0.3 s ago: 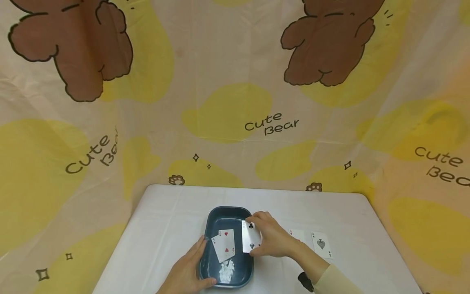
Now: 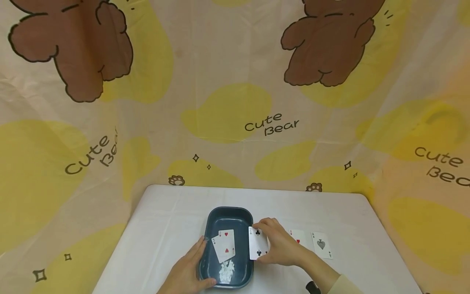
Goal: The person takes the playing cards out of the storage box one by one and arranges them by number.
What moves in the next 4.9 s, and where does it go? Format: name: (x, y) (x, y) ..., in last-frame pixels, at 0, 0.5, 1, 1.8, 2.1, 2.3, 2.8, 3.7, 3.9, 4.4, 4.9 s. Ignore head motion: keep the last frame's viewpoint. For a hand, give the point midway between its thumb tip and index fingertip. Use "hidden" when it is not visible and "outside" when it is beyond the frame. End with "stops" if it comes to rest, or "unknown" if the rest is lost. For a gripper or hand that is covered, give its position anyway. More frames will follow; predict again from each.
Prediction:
two of clubs card: (258, 243) (274, 259) (279, 271) (278, 273) (278, 273) (278, 273) (278, 272) (279, 274) (279, 274) (279, 274) hidden
right hand: (252, 244) (267, 260) (273, 274) (272, 275) (272, 274) (272, 274) (273, 273) (260, 242) (253, 238) (236, 234) (224, 238)

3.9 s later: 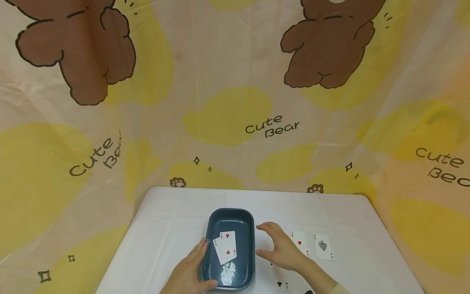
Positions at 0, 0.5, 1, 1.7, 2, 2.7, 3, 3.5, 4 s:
right hand: (253, 239) (236, 236) (224, 239) (222, 244) (221, 246) (221, 248) (221, 248) (218, 246) (217, 242)

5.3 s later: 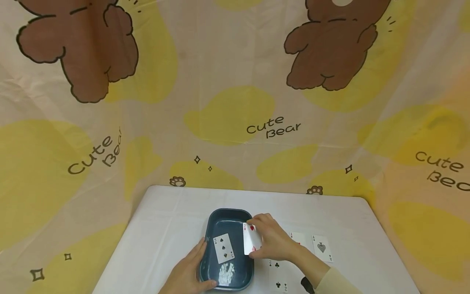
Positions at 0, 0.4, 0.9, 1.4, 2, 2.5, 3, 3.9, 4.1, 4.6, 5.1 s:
two of hearts card: (252, 238) (267, 246) (284, 258) (298, 270) (303, 277) stops
right hand: (245, 240) (259, 247) (274, 260) (289, 272) (293, 281) (294, 281) (293, 281) (293, 262) (286, 257) (262, 245) (240, 236)

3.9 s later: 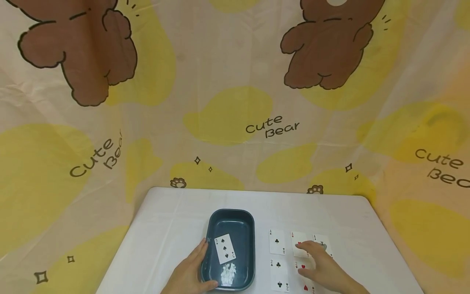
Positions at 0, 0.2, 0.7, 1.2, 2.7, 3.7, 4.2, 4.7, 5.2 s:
right hand: (294, 261) (287, 256) (263, 244) (241, 235) (220, 250) stops

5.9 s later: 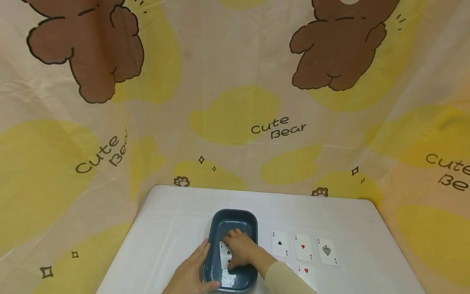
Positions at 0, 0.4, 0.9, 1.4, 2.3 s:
three of spades card: (226, 254) (224, 253) (229, 247) (241, 247) (274, 272)
right hand: (222, 256) (219, 255) (222, 248) (235, 247) (265, 272)

